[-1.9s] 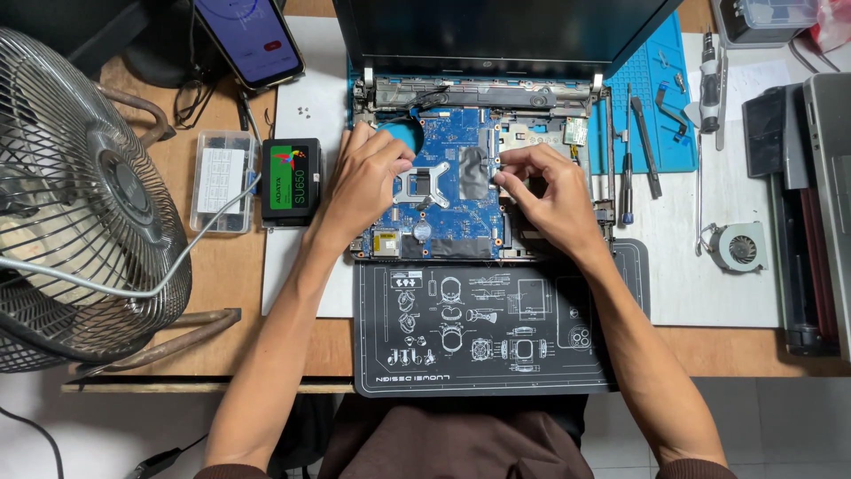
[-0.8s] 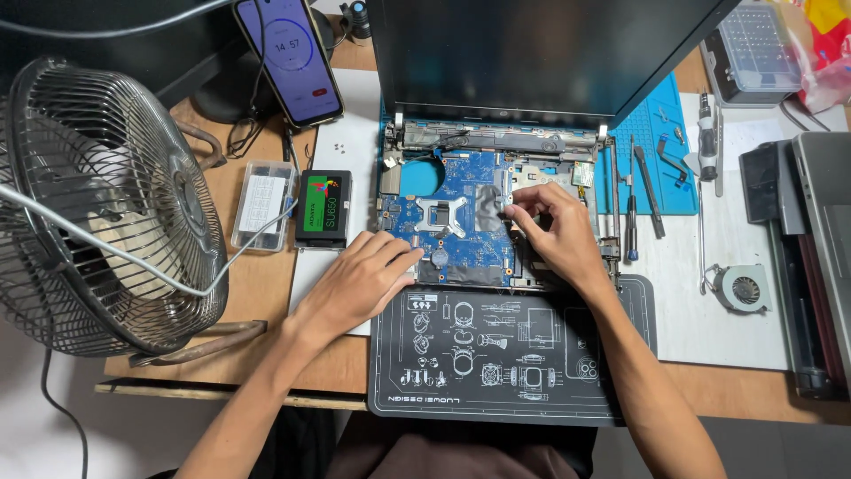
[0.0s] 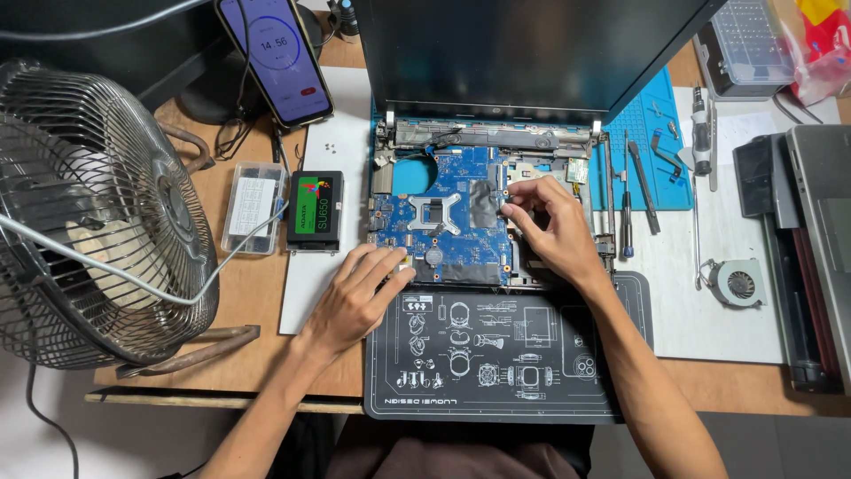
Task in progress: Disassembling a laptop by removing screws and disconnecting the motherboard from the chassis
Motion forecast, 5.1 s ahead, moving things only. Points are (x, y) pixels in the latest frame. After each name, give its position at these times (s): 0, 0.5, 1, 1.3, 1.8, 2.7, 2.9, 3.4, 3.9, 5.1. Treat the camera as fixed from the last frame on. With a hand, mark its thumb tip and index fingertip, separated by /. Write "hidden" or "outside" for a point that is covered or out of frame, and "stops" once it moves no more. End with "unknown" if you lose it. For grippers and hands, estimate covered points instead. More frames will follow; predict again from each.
black screwdriver with blue cap: (626, 209) (626, 209) (626, 209) (626, 209) (626, 209) (645, 195) (693, 187) (452, 141) (373, 141) (352, 158)
left hand: (389, 276)/(412, 269) (382, 274)/(410, 270) (401, 277)/(403, 271) (407, 281)/(372, 236) (394, 259)/(378, 233) (409, 211)/(403, 215) (394, 206)/(393, 207) (383, 205)/(378, 199) (376, 202)/(376, 204) (373, 206)/(368, 211)
right hand: (504, 209)/(508, 192) (502, 209)/(508, 194) (500, 212)/(507, 195) (496, 210)/(507, 197) (512, 199)/(519, 191) (649, 217)/(659, 204) (686, 185)/(694, 177) (441, 162)/(444, 138) (360, 154)/(376, 138) (352, 169)/(347, 124)

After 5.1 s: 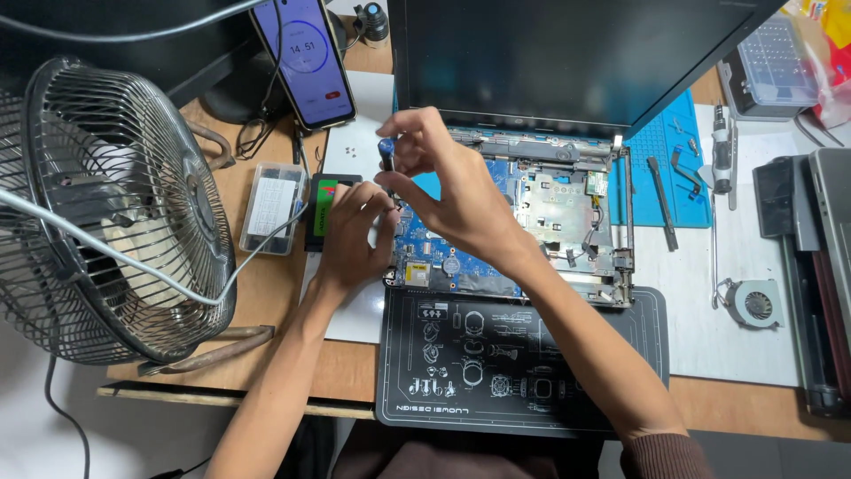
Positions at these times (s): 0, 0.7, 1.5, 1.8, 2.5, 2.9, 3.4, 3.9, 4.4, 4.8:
black screwdriver with blue cap: (387, 165) (387, 174) (386, 175) (386, 174) (381, 180) (382, 176) (384, 176) (397, 148) (429, 127) (435, 125)
left hand: (398, 212)/(392, 217) (394, 215)/(389, 223) (396, 214)/(387, 221) (392, 216)/(387, 224) (396, 220)/(383, 227) (374, 216)/(388, 215) (376, 209)/(388, 209) (386, 212)/(392, 208) (398, 209)/(391, 205) (390, 202)/(390, 206)
right hand: (385, 176)/(384, 132) (369, 181)/(379, 155) (374, 177)/(384, 161) (368, 181)/(373, 157) (365, 189)/(370, 165) (382, 174)/(377, 152) (383, 178)/(380, 148) (403, 152)/(397, 108) (436, 119)/(467, 71) (438, 115)/(477, 51)

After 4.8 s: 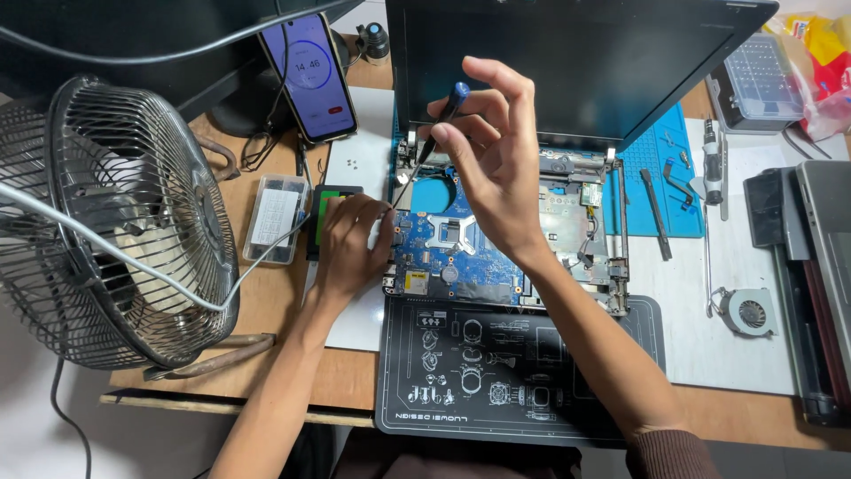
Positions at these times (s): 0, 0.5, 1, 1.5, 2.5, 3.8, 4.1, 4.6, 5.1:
black screwdriver with blue cap: (432, 138) (413, 160) (405, 164) (403, 165) (406, 183) (449, 222) (648, 224) (691, 200) (677, 206)
left hand: (390, 212)/(389, 216) (380, 213)/(384, 215) (385, 224)/(386, 223) (385, 227)/(390, 228) (390, 221)/(385, 215) (420, 240)/(404, 207) (432, 249)/(416, 199) (439, 247)/(436, 244) (435, 242)/(433, 242)
right hand: (434, 130)/(471, 70) (401, 150)/(404, 116) (395, 157)/(398, 129) (391, 159)/(395, 132) (386, 183)/(385, 174) (462, 229)/(468, 220) (646, 231)/(638, 214) (686, 218)/(692, 213) (670, 216)/(681, 206)

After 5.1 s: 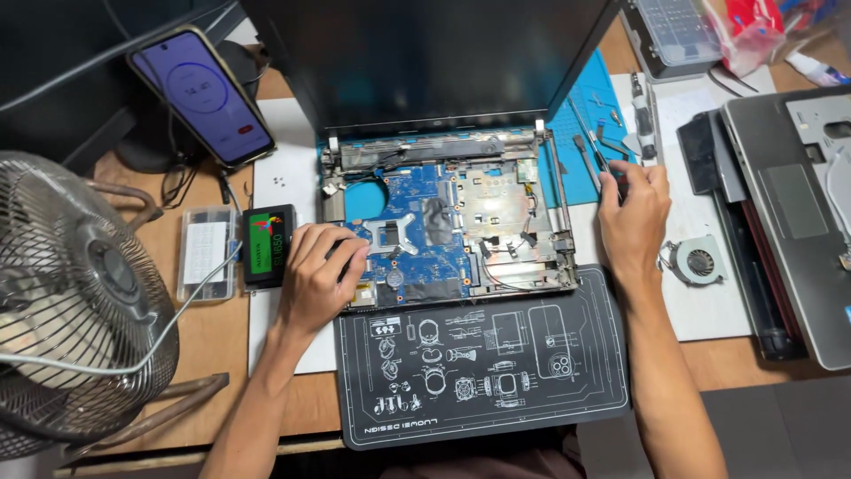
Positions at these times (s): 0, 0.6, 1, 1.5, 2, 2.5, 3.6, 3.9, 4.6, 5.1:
black screwdriver with blue cap: (606, 168) (589, 165) stops
left hand: (366, 247)/(365, 248) (319, 225)/(325, 225) (302, 226)/(313, 221) (312, 224)/(315, 230) (322, 225)/(319, 238) (325, 227)/(320, 239) (322, 227)/(327, 225) (327, 228)/(330, 226) (325, 227)/(330, 226) (303, 223)/(307, 219)
right hand: (604, 178)/(613, 167) (494, 201)/(489, 193) (460, 219)/(464, 213) (460, 223)/(459, 216) (462, 222)/(467, 228) (461, 218)/(465, 225) (474, 225)/(456, 205) (470, 223)/(452, 205) (461, 227)/(452, 196) (450, 211)/(449, 192)

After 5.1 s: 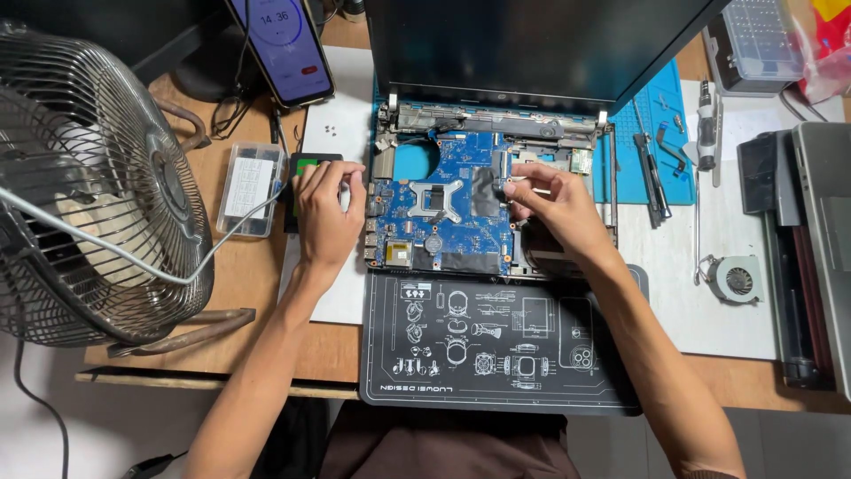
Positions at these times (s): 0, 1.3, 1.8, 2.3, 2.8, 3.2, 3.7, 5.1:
left hand: (358, 175)/(362, 173) (377, 193)/(382, 183) (373, 195)/(383, 183) (370, 203)/(381, 174) (368, 199)/(375, 163) (371, 195)/(377, 167) (368, 195)/(379, 166) (379, 205)/(378, 131)
right hand: (507, 189)/(507, 170) (500, 185)/(508, 165) (500, 192)/(506, 170) (501, 193)/(507, 175) (504, 196)/(510, 175) (507, 195)/(513, 174) (512, 200)/(518, 167) (521, 185)/(524, 154)

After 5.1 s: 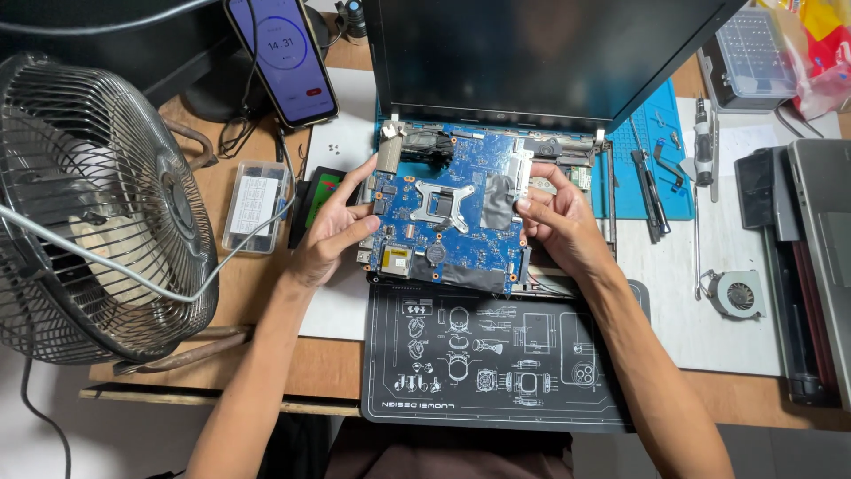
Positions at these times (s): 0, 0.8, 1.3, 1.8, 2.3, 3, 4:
blue laptop motherboard: (456, 208) (459, 213) (458, 218) (462, 217) (462, 223) (466, 222) (477, 234)
laptop screen lid: (525, 56) (525, 56) (525, 56) (525, 58) (520, 74) (526, 66) (526, 66)
left hand: (380, 225)/(380, 153) (382, 227)/(377, 160) (385, 230)/(387, 162) (386, 229)/(386, 163) (388, 235)/(390, 167) (392, 234)/(390, 163) (403, 244)/(405, 168)
right hand: (520, 203)/(522, 173) (543, 166)/(556, 140) (564, 30)/outside (565, 49)/outside (553, 106)/(622, 34) (555, 207)/(558, 183) (572, 220)/(553, 231)

